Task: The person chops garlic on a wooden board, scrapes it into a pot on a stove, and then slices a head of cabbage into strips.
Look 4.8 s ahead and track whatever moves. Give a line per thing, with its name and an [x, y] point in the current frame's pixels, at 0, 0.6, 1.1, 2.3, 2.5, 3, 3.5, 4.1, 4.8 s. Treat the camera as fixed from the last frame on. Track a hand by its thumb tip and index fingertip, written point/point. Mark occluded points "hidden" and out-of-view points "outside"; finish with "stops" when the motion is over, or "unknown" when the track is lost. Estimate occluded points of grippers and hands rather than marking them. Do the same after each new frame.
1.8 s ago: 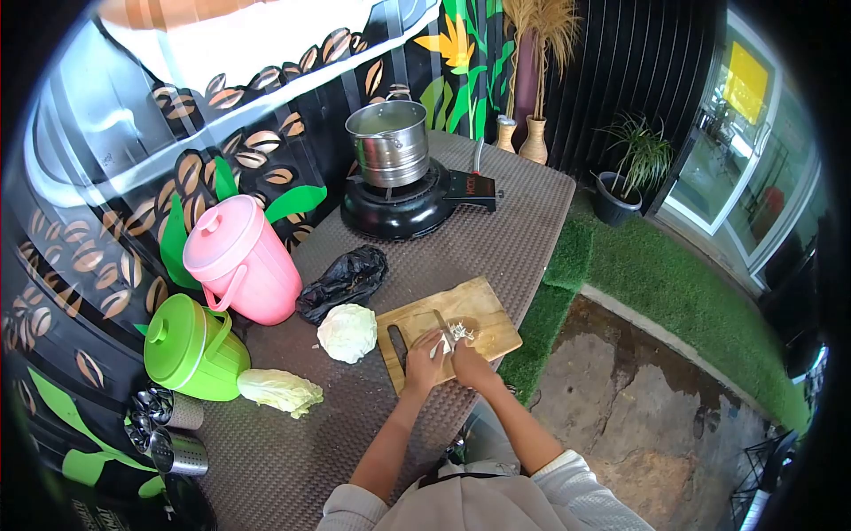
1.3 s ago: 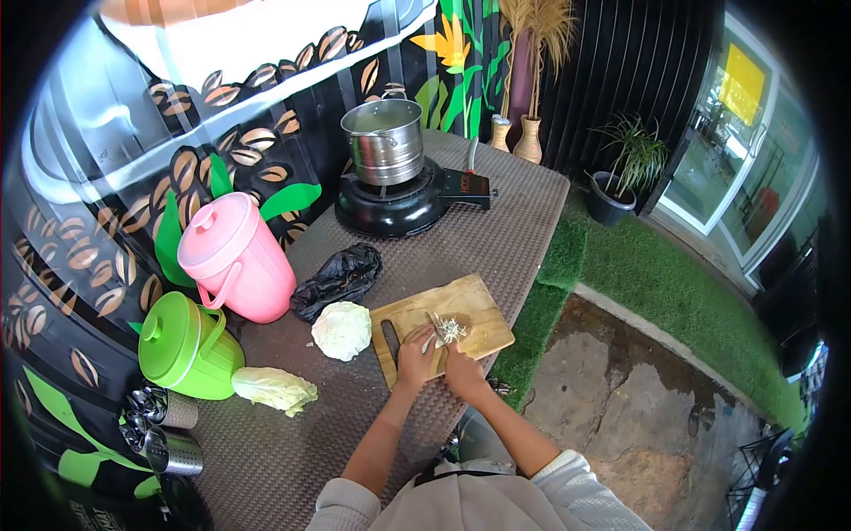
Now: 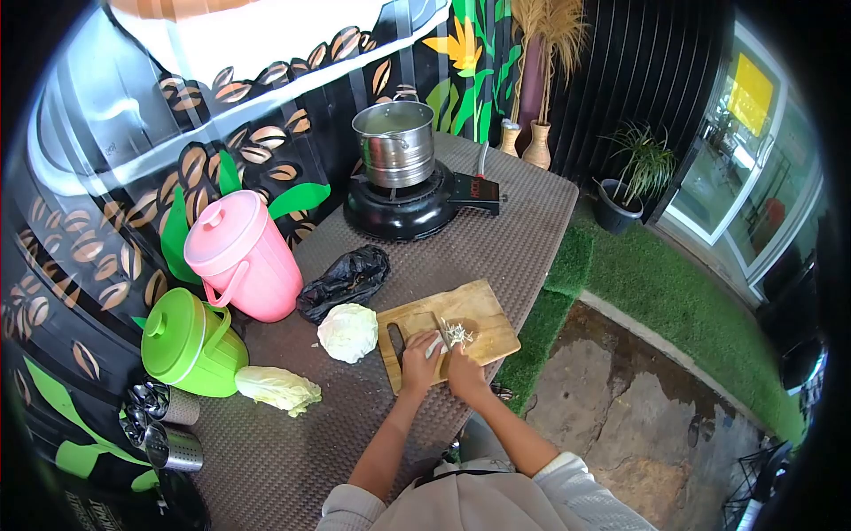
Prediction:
kitchen knife with black handle: [443, 335] [448, 339] [447, 342] [442, 340] [448, 344] [454, 338] [457, 345] [469, 349] [482, 357]
left hand: [441, 345]/[437, 335] [440, 345]/[436, 334] [440, 344]/[436, 334] [437, 346]/[436, 337] [438, 346]/[436, 337] [440, 345]/[436, 336] [440, 352]/[436, 338] [443, 349]/[442, 339] [474, 351]/[473, 346]
right hand: [455, 370]/[461, 352] [455, 372]/[463, 357] [457, 375]/[465, 359] [449, 375]/[455, 353] [462, 373]/[466, 354] [462, 355]/[467, 353] [466, 370]/[474, 366] [492, 370]/[499, 359] [505, 370]/[508, 357]

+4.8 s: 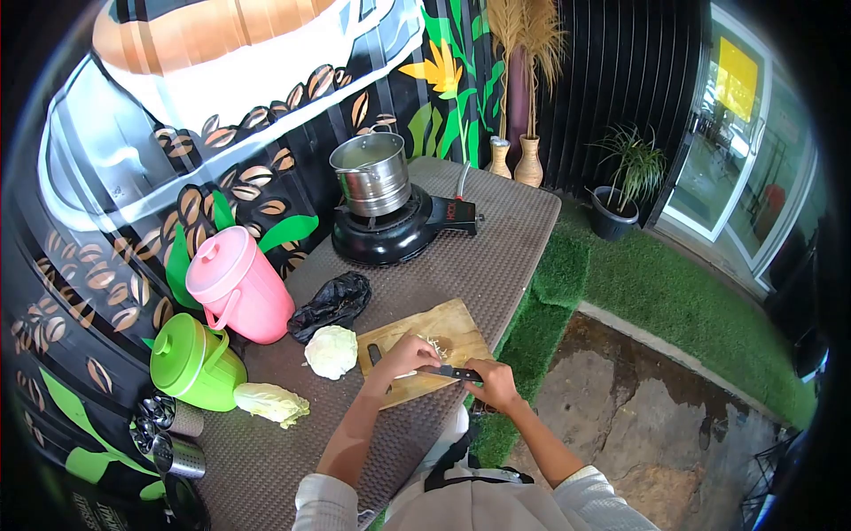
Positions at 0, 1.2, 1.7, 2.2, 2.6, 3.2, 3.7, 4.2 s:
kitchen knife with black handle: [447, 372] [441, 376] [467, 351] stops
left hand: [439, 366]/[438, 362] [424, 351]/[426, 349] [436, 352]/[440, 349] [426, 343]/[436, 337] [431, 362]/[437, 350] [440, 353]/[438, 345] [421, 352]/[432, 341] [433, 351]/[433, 341]
right hand: [470, 383]/[471, 371] [466, 387]/[469, 374] [484, 370]/[488, 368] [478, 368]/[484, 368] [474, 371]/[479, 371] [473, 370]/[478, 370] stops

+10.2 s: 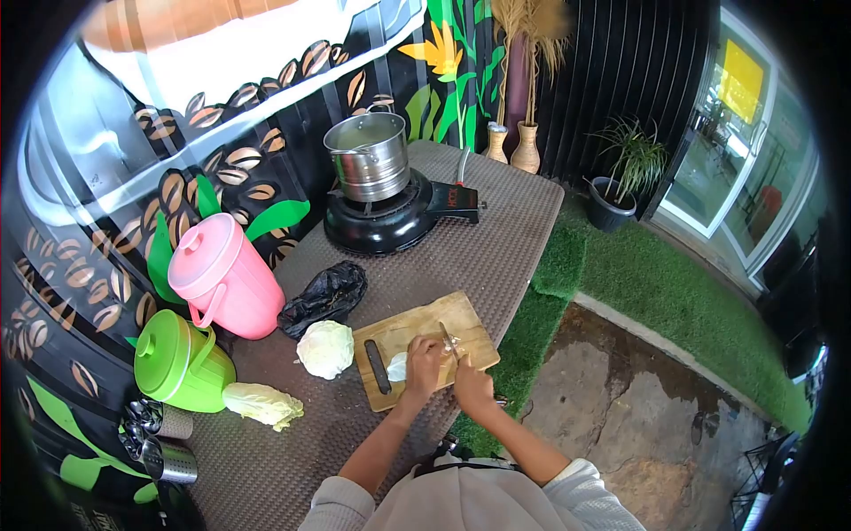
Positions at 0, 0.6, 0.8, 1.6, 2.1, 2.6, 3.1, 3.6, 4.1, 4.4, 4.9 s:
left hand: [439, 351]/[442, 345] [440, 357]/[443, 347] [441, 353]/[442, 349] [441, 352]/[444, 349] [436, 345]/[437, 345] [434, 347]/[438, 343] [436, 346]/[437, 344] [430, 344]/[435, 343] stops
right hand: [459, 377]/[464, 367] [460, 368]/[466, 360] [460, 374]/[465, 366] [459, 369]/[464, 361] [456, 371]/[461, 364] [456, 376]/[462, 368] [447, 366]/[458, 357] stops

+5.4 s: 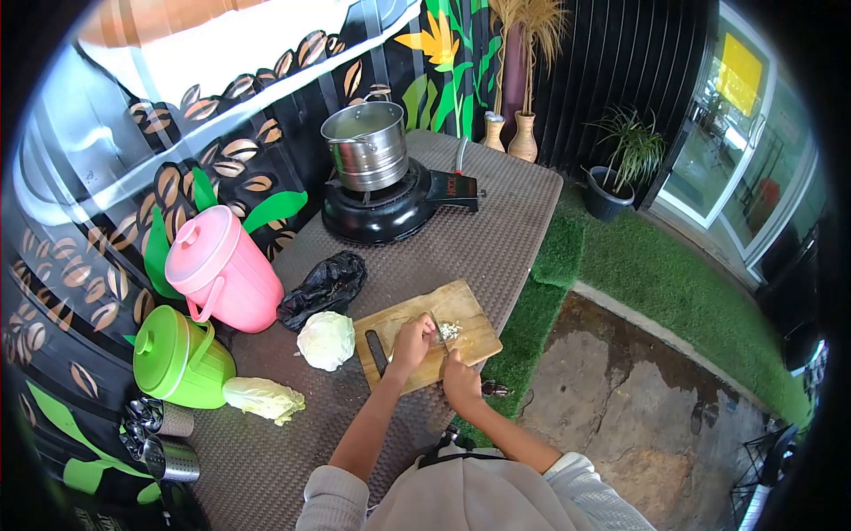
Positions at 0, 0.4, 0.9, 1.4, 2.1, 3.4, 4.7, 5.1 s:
white chunk of garlic: [393, 357] [393, 357] [393, 357] [393, 357] [393, 357] [409, 349] [408, 345] [400, 352]
left hand: [432, 332]/[431, 327] [432, 332]/[428, 327] [431, 330]/[429, 323] [432, 334]/[430, 330] [430, 334]/[427, 330] [423, 346]/[416, 343] [418, 353]/[404, 335] [452, 365]/[453, 349]
right hand: [450, 366]/[458, 358] [448, 365]/[457, 355] [447, 357]/[456, 342] [448, 355]/[457, 340] [443, 366]/[452, 358] [444, 357]/[451, 353] [454, 353]/[454, 365] [464, 348]/[456, 362]

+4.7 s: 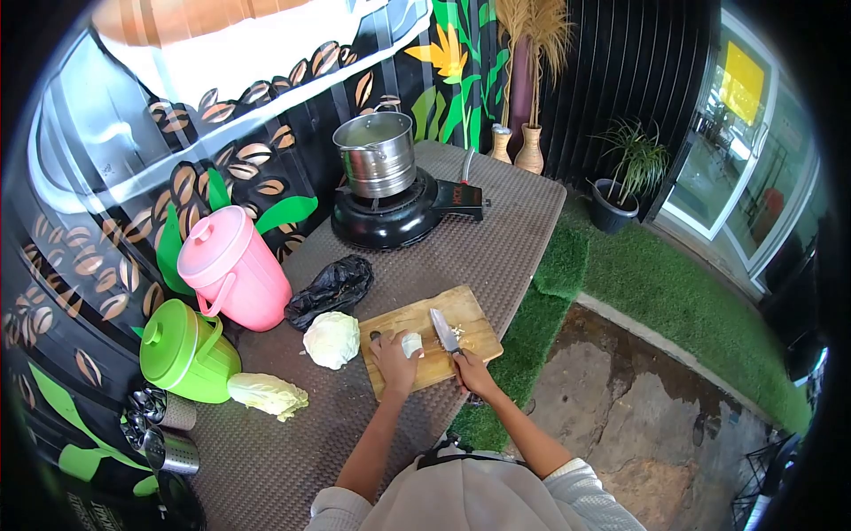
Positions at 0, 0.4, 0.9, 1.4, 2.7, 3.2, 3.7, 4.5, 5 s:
kitchen knife with black handle: [448, 337] [453, 340] [461, 340] [471, 348] [465, 342] [478, 349] [479, 354] [471, 351] [470, 344]
left hand: [420, 353]/[407, 335] [453, 364]/[454, 348] [456, 351]/[457, 333] [449, 331]/[446, 316] [457, 344]/[453, 326] [450, 334]/[447, 319] [447, 331]/[446, 329] [445, 346]/[448, 343] [435, 345]/[436, 340]
right hand: [456, 353]/[455, 365] [465, 349]/[457, 362] [472, 348]/[466, 362] [482, 356]/[475, 371] [478, 360]/[486, 351] [490, 368]/[497, 359] [492, 374]/[500, 365] [484, 373]/[492, 362] [481, 366]/[489, 358]

